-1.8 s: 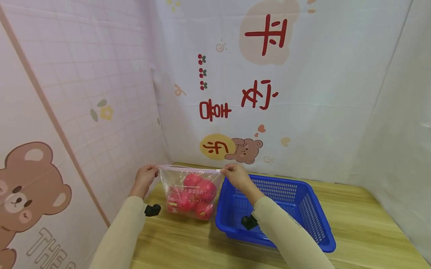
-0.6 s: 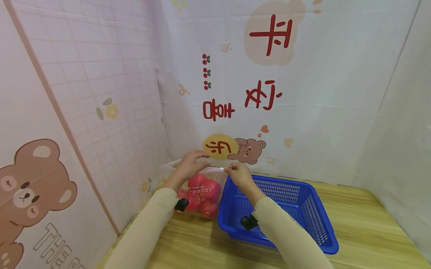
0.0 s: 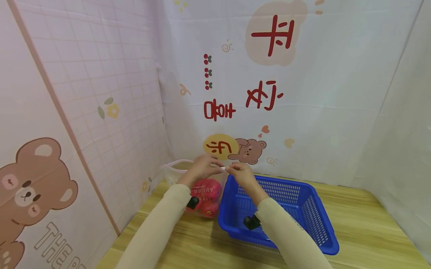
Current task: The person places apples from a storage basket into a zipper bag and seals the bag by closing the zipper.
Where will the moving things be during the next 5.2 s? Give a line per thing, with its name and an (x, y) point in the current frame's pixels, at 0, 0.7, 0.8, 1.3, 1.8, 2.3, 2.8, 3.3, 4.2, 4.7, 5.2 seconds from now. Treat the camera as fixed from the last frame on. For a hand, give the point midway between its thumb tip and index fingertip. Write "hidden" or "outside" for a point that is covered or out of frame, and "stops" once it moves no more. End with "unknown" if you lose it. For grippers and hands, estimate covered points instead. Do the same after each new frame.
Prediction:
left hand: (223, 169) (224, 170) (225, 170) (225, 170) (223, 170) (218, 170) (214, 170) (206, 170) (192, 170) (184, 169) (174, 168)

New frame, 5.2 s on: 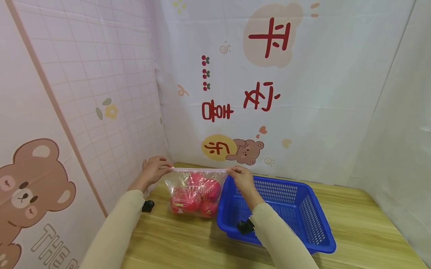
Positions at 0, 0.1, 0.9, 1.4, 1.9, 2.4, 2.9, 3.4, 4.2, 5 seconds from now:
clear zipper bag of red apples: (195, 193) (194, 193) (195, 192) (195, 192) (193, 194) (186, 198) (189, 197) (189, 198) (192, 194) (188, 197)
left hand: (172, 169) (169, 169) (164, 169) (160, 172) (160, 166) (150, 165) (155, 166) (177, 188) (182, 183) (166, 184)
right hand: (228, 171) (228, 171) (228, 171) (228, 172) (221, 175) (223, 184) (224, 179) (224, 177) (221, 178) (215, 183)

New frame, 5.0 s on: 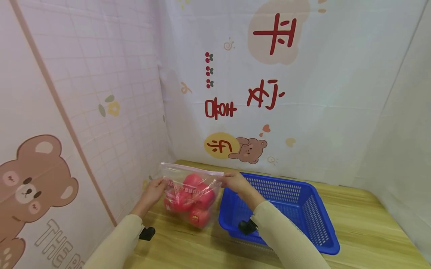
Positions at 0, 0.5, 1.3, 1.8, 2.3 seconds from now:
clear zipper bag of red apples: (191, 196) (186, 205) (193, 204) (195, 201) (194, 201)
left hand: (168, 182) (168, 183) (190, 197) (200, 195) (197, 198)
right hand: (218, 182) (221, 185) (229, 181) (242, 177) (245, 177)

